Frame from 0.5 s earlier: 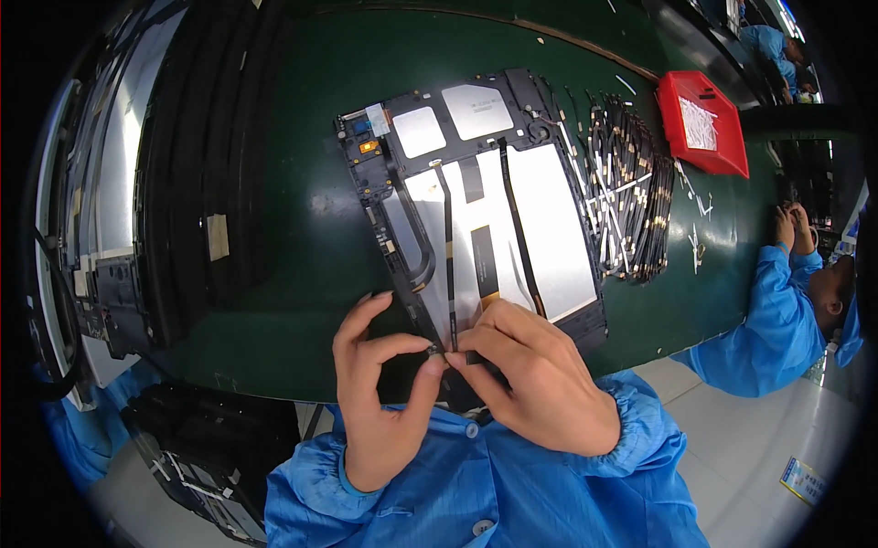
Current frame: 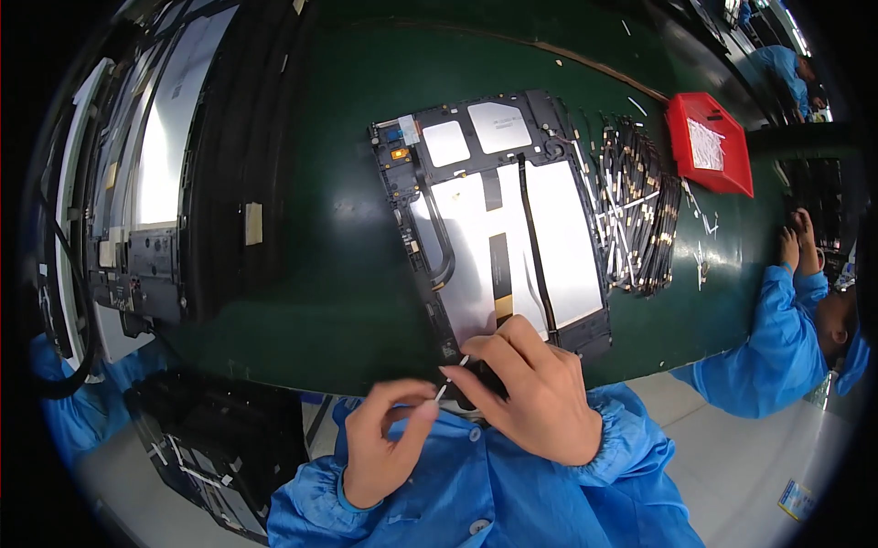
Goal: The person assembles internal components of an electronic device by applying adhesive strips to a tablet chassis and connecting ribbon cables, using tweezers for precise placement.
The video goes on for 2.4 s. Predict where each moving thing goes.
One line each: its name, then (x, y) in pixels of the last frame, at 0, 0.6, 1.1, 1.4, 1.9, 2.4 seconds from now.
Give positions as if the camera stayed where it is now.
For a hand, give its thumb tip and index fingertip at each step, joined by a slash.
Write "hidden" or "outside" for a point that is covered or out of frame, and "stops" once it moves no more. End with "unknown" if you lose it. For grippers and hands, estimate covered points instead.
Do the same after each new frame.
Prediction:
thin black ribbon cable: (460, 367) (480, 380) (475, 416) (454, 391) (451, 323) (464, 308)
white adhesive backing strip: (442, 390) (472, 377) (521, 389) (748, 138) hidden hidden
left hand: (426, 406)/(419, 383) (461, 394)/(458, 381) (468, 391)/(490, 373) (471, 370)/(469, 364) (454, 323)/(441, 301) (458, 309)/(450, 291)
right hand: (462, 369)/(476, 353) (492, 394)/(488, 356) (539, 412)/(535, 399) (765, 152)/(763, 150) (653, 283)/(645, 254) (497, 372)/(487, 355)

